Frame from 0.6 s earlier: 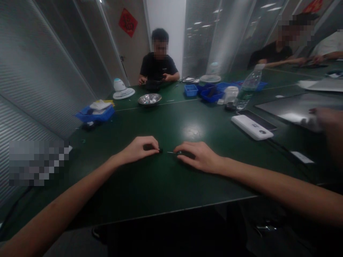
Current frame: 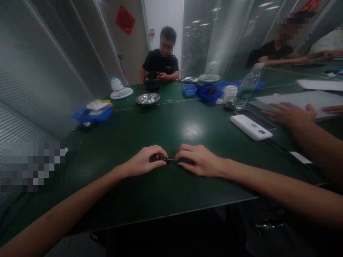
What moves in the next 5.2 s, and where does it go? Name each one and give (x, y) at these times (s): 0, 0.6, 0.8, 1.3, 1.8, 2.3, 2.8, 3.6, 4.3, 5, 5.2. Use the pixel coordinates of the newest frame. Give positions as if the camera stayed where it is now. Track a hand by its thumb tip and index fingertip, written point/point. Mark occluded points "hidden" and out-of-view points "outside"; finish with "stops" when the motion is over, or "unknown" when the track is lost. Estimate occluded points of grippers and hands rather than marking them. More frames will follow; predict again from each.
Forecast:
small black-handled screwdriver: (181, 160) (180, 161) (180, 159) (179, 160) (185, 148) (183, 153) (183, 159) stops
small black plastic casing: (163, 159) (166, 161) (166, 160) (165, 160) (165, 157) (165, 157) (166, 158) (111, 130) stops
left hand: (166, 164)/(167, 160) (169, 168)/(169, 163) (169, 167)/(170, 163) (172, 169)/(168, 164) (168, 163)/(171, 149) (167, 162)/(168, 158) (169, 164)/(171, 157) (110, 133)/(113, 129) (112, 134)/(113, 131) (112, 134)/(113, 129) (111, 134)/(114, 132)
right hand: (182, 165)/(176, 161) (179, 166)/(174, 163) (178, 165)/(173, 162) (175, 165)/(171, 162) (182, 152)/(179, 148) (182, 158)/(178, 155) (181, 164)/(177, 160) stops

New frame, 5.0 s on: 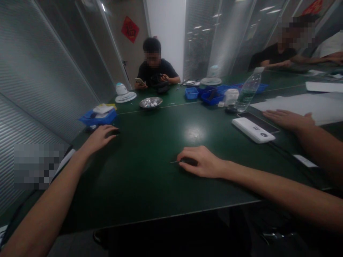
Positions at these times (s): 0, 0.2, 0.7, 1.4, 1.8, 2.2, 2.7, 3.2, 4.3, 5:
left hand: (116, 136)/(118, 131) (116, 136)/(118, 134) (116, 137)/(117, 136) (108, 127)/(109, 125) (110, 129)/(109, 127) (112, 130)/(109, 128) (114, 131)/(113, 130) (115, 131)/(113, 132) stops

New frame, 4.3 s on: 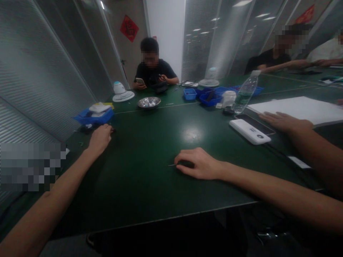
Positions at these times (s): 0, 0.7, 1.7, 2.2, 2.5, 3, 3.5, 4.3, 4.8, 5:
small black-handled screwdriver: (182, 163) (182, 162) (183, 159) (180, 163) (182, 162) (184, 159) stops
small black plastic casing: (113, 131) (113, 132) (165, 160) (166, 164) (166, 162) (149, 142) (118, 130) (111, 132) stops
tiny green circuit board: hidden hidden (166, 159) (167, 166) (168, 170) (169, 178) (169, 178) (146, 147) (108, 129) hidden
left hand: (112, 133)/(114, 133) (112, 132)/(112, 132) (167, 164)/(168, 161) (172, 171)/(172, 166) (171, 168)/(173, 164) (149, 145)/(152, 141) (125, 132)/(123, 130) (145, 149)/(144, 147) (107, 130)/(105, 128) (107, 131)/(105, 129)
right hand: (180, 169)/(177, 165) (180, 169)/(176, 164) (181, 163)/(177, 159) (178, 169)/(175, 165) (180, 168)/(176, 164) (181, 164)/(178, 160) stops

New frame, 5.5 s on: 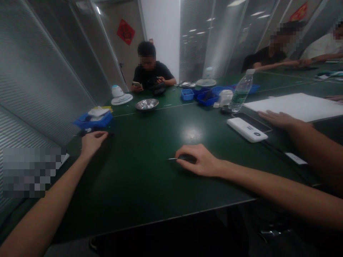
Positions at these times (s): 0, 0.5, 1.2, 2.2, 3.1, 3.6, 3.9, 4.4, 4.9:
small black-handled screwdriver: (183, 157) (183, 157) (182, 159) (182, 159) (181, 155) (179, 156) (179, 157) (172, 161) (171, 162)
small black plastic casing: (110, 135) (110, 135) (110, 135) (111, 134) (163, 154) (162, 156) (163, 158) (162, 161) (163, 163)
right hand: (180, 162)/(177, 159) (180, 163)/(177, 159) (179, 164)/(176, 161) (179, 165)/(176, 162) (178, 159)/(175, 156) (177, 160)/(174, 156) (177, 161)/(173, 157) (177, 162)/(171, 159) (178, 163)/(169, 160)

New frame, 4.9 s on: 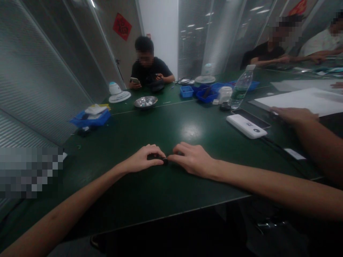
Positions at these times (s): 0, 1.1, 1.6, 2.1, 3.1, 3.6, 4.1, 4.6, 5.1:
small black-handled screwdriver: (171, 160) (181, 151) (181, 151) (181, 152) (181, 153) stops
small black plastic casing: (163, 161) (112, 135) stops
left hand: (164, 163)/(166, 160) (112, 139)/(110, 134) (102, 137)/(99, 137) (104, 135)/(103, 135) (103, 135)/(103, 133) (106, 133)/(104, 132) (111, 132)/(109, 131) (112, 134)/(110, 133) unknown
right hand: (178, 160)/(169, 158) (180, 155)/(175, 150) (180, 155)/(175, 150) (180, 156)/(175, 150) (179, 157)/(175, 152) stops

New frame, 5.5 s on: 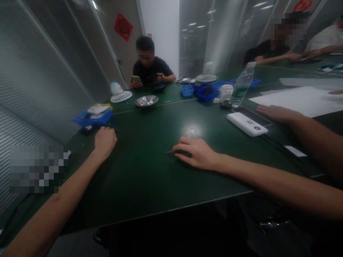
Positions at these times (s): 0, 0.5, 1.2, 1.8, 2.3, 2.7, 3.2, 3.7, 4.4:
small black plastic casing: hidden hidden (114, 132) (163, 156) (164, 158) (164, 157) (165, 152) (162, 148) (162, 148)
left hand: (115, 134)/(114, 136) (114, 136)/(114, 132) (115, 133)/(114, 133) (164, 161)/(168, 151) (166, 162)/(168, 159) (168, 163)/(170, 158) (163, 159)/(169, 154) (156, 156)/(169, 147) (153, 154)/(158, 152)
right hand: (178, 156)/(174, 151) (178, 156)/(174, 152) (178, 157)/(173, 152) (179, 158)/(175, 155) (179, 160)/(173, 158) (175, 159)/(171, 156) (177, 155)/(174, 155) (176, 153)/(172, 153) (176, 149)/(172, 149)

